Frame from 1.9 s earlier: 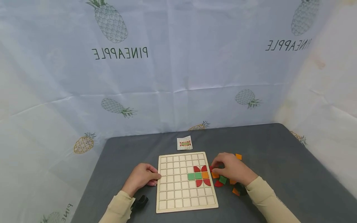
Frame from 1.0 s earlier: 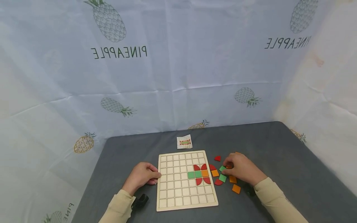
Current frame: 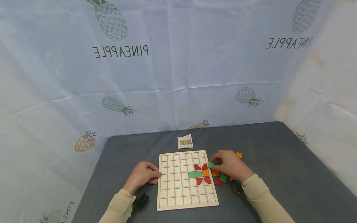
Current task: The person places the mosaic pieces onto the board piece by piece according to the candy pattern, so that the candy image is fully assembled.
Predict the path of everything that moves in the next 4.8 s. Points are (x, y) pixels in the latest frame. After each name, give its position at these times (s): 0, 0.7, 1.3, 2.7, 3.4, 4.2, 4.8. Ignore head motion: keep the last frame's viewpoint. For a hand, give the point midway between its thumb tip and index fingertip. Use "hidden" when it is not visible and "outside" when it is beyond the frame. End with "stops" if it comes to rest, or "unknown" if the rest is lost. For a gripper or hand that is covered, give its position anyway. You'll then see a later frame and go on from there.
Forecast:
green square tile: (211, 164) (187, 171) (185, 175) stops
green square tile: (224, 178) hidden hidden hidden (223, 177) (210, 169) (181, 173)
right hand: (211, 169) (186, 175) (185, 178) (214, 176) (226, 183) (212, 173) (181, 177)

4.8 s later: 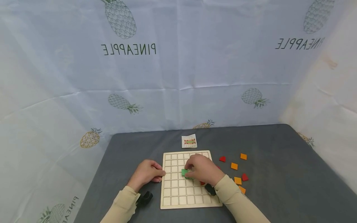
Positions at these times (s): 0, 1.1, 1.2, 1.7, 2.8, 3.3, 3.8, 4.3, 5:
orange square tile: (244, 157) (244, 157) (244, 157) (244, 157) (244, 157) (243, 155) (243, 156) (227, 153) (195, 163)
right hand: (185, 176) (182, 178) (182, 178) (182, 178) (243, 176) (245, 164) (246, 159) (229, 157) (196, 167)

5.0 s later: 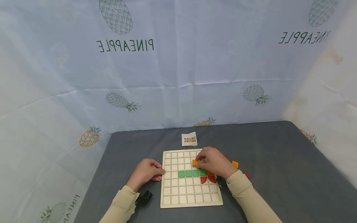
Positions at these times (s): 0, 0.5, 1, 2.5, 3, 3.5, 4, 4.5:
orange square tile: (235, 164) (235, 164) (235, 164) (235, 164) (234, 163) (219, 158) (196, 161) (188, 164)
right hand: (196, 166) (196, 167) (196, 168) (235, 166) (236, 167) (220, 162) (196, 163) (189, 168)

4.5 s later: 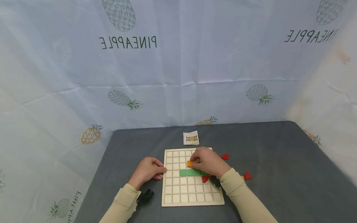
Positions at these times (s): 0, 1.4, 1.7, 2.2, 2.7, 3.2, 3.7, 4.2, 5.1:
orange square tile: (244, 189) (244, 189) (244, 189) (244, 189) (245, 189) (228, 181) (202, 176) (199, 179) (199, 180)
right hand: (190, 168) (198, 166) (219, 169) (241, 187) (244, 196) (228, 187) (203, 181) (200, 183) (206, 179)

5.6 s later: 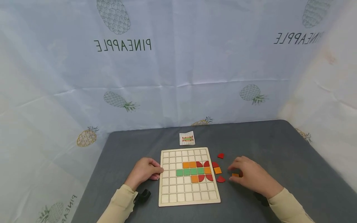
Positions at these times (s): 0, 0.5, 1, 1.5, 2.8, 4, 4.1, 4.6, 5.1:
orange square tile: (235, 176) (235, 176) (222, 173) (200, 173) (187, 179) stops
red quarter-circle tile: (221, 155) (221, 155) (221, 155) (221, 155) (221, 155) (221, 156) (221, 155) (221, 156) (207, 156)
right hand: (230, 179) (234, 183) (222, 178) (199, 177) (186, 183) (224, 158) (224, 159) (222, 159) (208, 159)

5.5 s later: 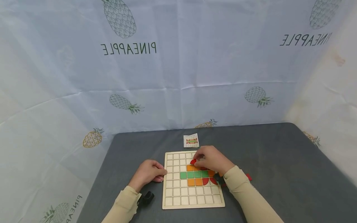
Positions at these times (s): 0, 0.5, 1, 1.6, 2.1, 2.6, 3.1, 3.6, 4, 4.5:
red quarter-circle tile: (193, 162) (182, 166) (182, 168) stops
red quarter-circle tile: (249, 177) (249, 177) (249, 177) (249, 177) (248, 177) (248, 177) (248, 176) (245, 175) (216, 172) (188, 178)
right hand: (194, 165) (183, 169) (183, 170) (183, 171) (211, 169) (247, 181) (249, 182) (245, 181) (217, 176) (190, 182)

